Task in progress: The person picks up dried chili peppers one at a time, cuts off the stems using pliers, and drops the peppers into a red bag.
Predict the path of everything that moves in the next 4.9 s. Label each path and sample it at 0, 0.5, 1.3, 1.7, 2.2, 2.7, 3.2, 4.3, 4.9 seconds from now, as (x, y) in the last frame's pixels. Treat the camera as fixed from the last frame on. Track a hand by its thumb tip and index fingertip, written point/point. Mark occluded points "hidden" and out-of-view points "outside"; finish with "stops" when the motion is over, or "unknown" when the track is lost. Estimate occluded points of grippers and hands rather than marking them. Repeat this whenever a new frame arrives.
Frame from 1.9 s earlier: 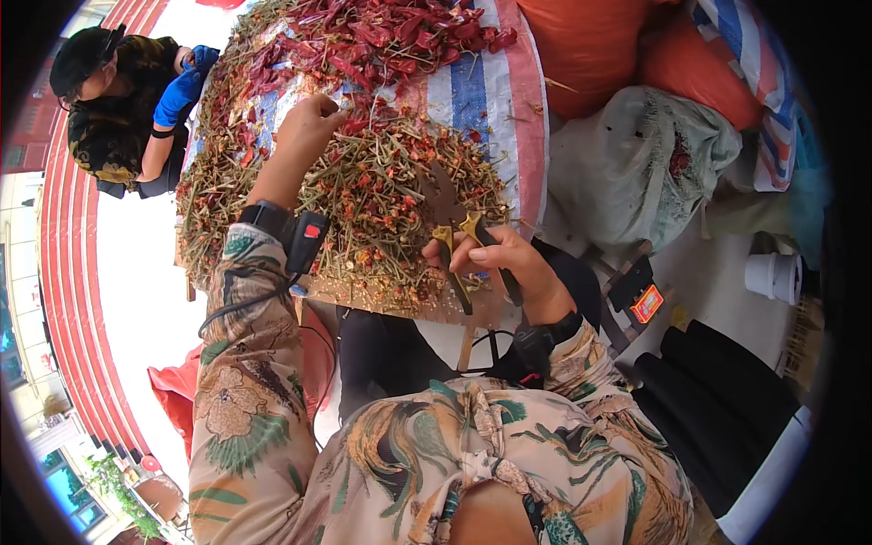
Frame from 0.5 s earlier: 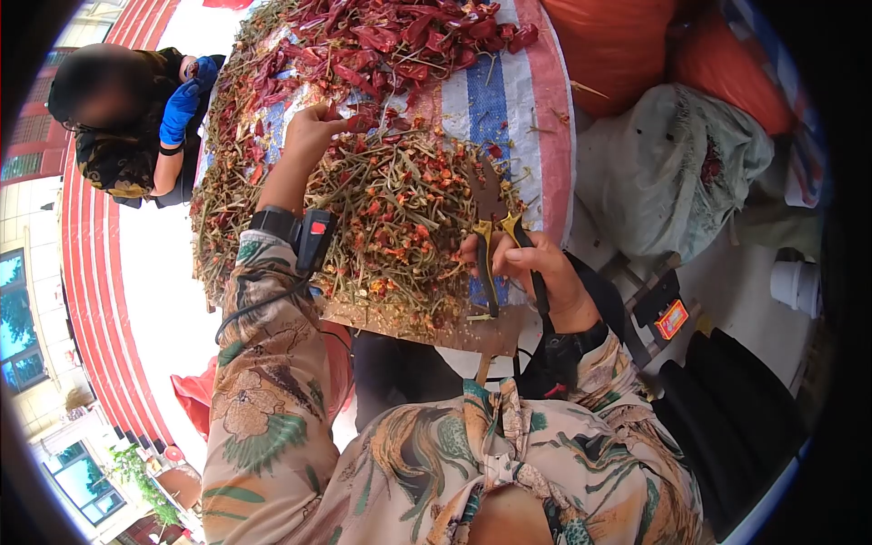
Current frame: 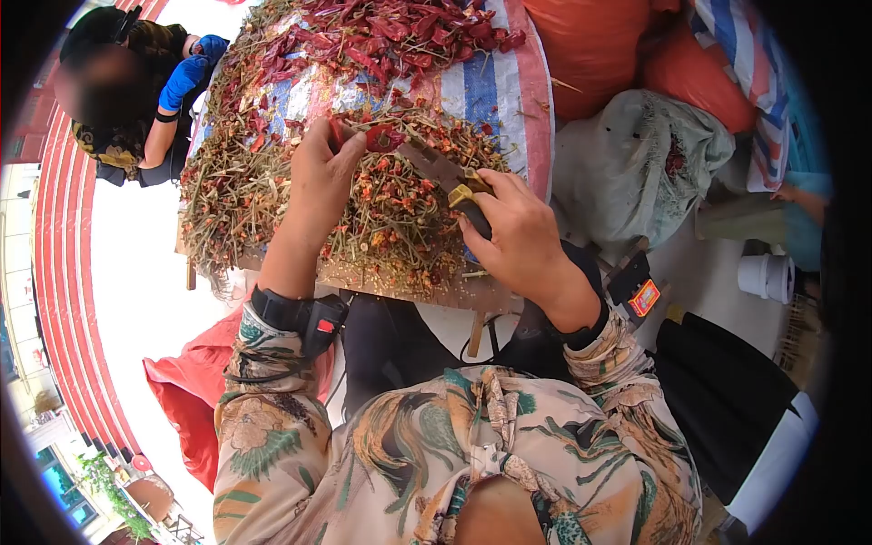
yellow and black pliers: (459, 189) (419, 269) (412, 320) (419, 311) (404, 323) (404, 319) (400, 302) (448, 178) (454, 178)
large dried red chili: (371, 138) (326, 221) (323, 267) (342, 258) (321, 262) (290, 265) (172, 409) hidden hidden
left hand: (361, 134)/(350, 145) (316, 223)/(318, 223) (336, 278)/(335, 274) (352, 268)/(348, 272) (327, 261)/(331, 264) (285, 268)/(293, 270) (172, 414)/(175, 410) (310, 132)/(311, 124) (328, 115)/(325, 112)
right hand: (471, 222)/(474, 199) (429, 299)/(443, 282) (410, 348)/(431, 356) (420, 340)/(442, 334) (402, 348)/(415, 357) (419, 326)/(419, 354) (422, 304)/(425, 340) (447, 216)/(437, 207) (456, 207)/(446, 193)

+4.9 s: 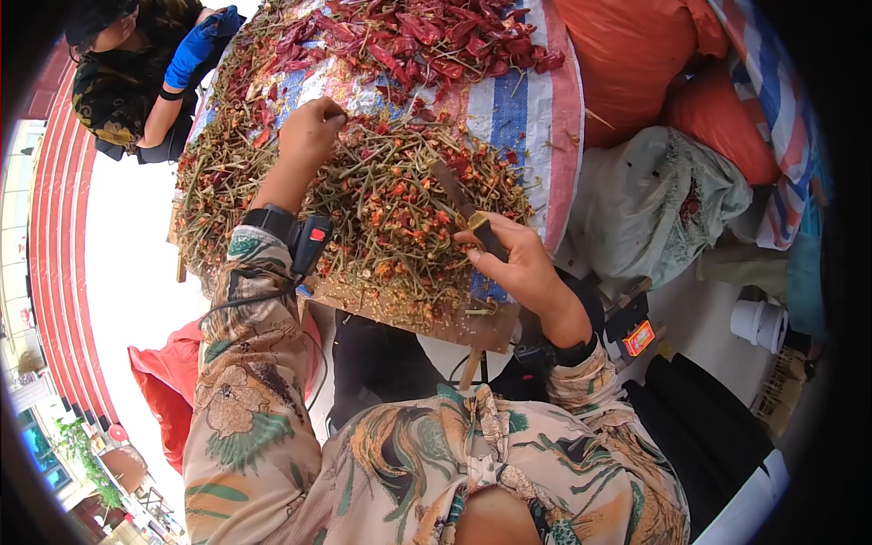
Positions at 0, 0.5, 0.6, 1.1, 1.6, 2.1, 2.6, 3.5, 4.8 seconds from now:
yellow and black pliers: (476, 221) (455, 239) (445, 245) (419, 269) (420, 307) (409, 317) (400, 310) (402, 314) (433, 284)
small dried red chili: (343, 123) (330, 144) (332, 155) (336, 215) (325, 280) (344, 260) (354, 241) (345, 249) (168, 330)
left hand: (342, 119)/(339, 115) (315, 148)/(319, 141) (317, 157)/(325, 151) (324, 217)/(329, 222) (311, 289)/(315, 241) (340, 262)/(338, 254) (342, 234)/(341, 230) (354, 249)/(349, 240) (169, 339)/(168, 327)
right hand: (474, 255)/(465, 236) (455, 276)/(451, 252) (447, 282)/(445, 256) (429, 298)/(437, 270) (422, 339)/(437, 318) (400, 348)/(417, 337) (398, 330)/(390, 327) (405, 333)/(397, 332) (420, 316)/(429, 309)

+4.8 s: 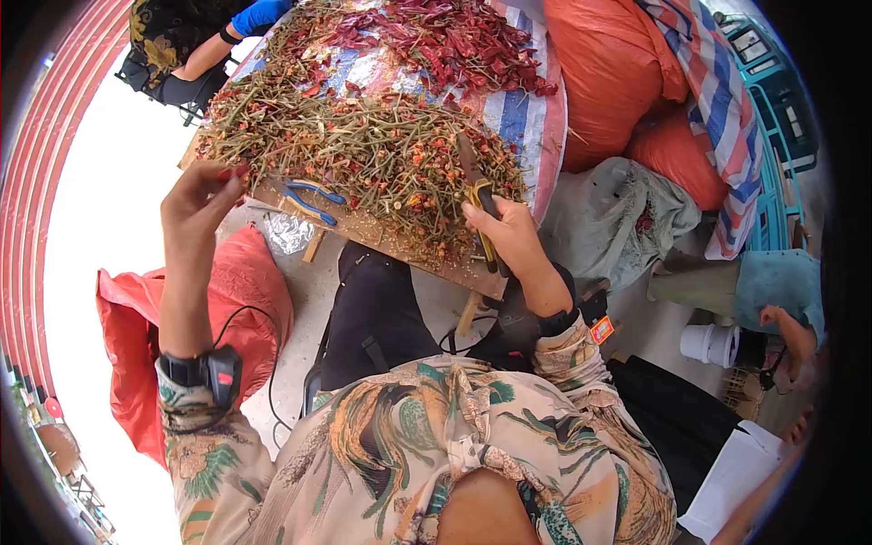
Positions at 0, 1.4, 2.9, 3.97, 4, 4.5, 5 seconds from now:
yellow and black pliers: (480, 189) (491, 168) (483, 202) (502, 209) (523, 199) (482, 204) (491, 203)
small dried red chili: hidden hidden (425, 158) (431, 180) (424, 180) (411, 171) (415, 173)
left hand: (232, 180)/(232, 172) (390, 99)/(389, 92) (414, 162)/(414, 158) (430, 183)/(427, 179) (425, 186)/(421, 182) (411, 174)/(410, 168) (412, 179)/(416, 174)
right hand: (469, 211)/(469, 216) (491, 186)/(493, 177) (484, 230)/(492, 218) (497, 222)/(488, 229) (508, 212)/(500, 219) (488, 233)/(496, 215) (500, 236)/(509, 215)

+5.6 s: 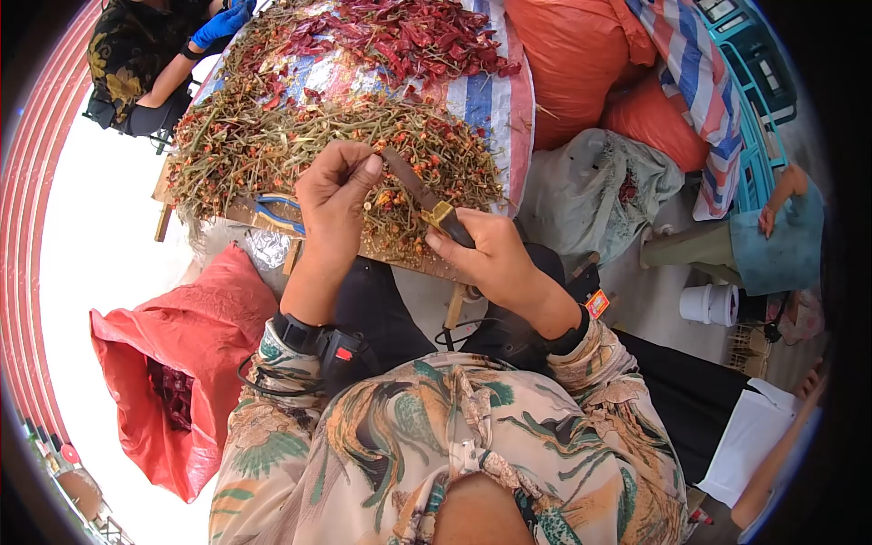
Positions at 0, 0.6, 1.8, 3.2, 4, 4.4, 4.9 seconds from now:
yellow and black pliers: (439, 213) (461, 167) (462, 204) (458, 199) (450, 185) (478, 159) (479, 149)
small dried red chili: (377, 157) (369, 170) (381, 180) hidden hidden hidden hidden
left hand: (377, 161)/(377, 158) (358, 169)/(361, 161) (379, 183)/(374, 176) (258, 295)/(245, 270) (414, 101)/(416, 98) (393, 86)/(399, 76) (404, 80)/(399, 75)
right hand: (435, 241)/(443, 239) (460, 196)/(465, 193) (477, 235)/(482, 213) (479, 211)/(450, 236) (461, 207)/(442, 212) (489, 174)/(469, 181) (481, 169)/(473, 172)

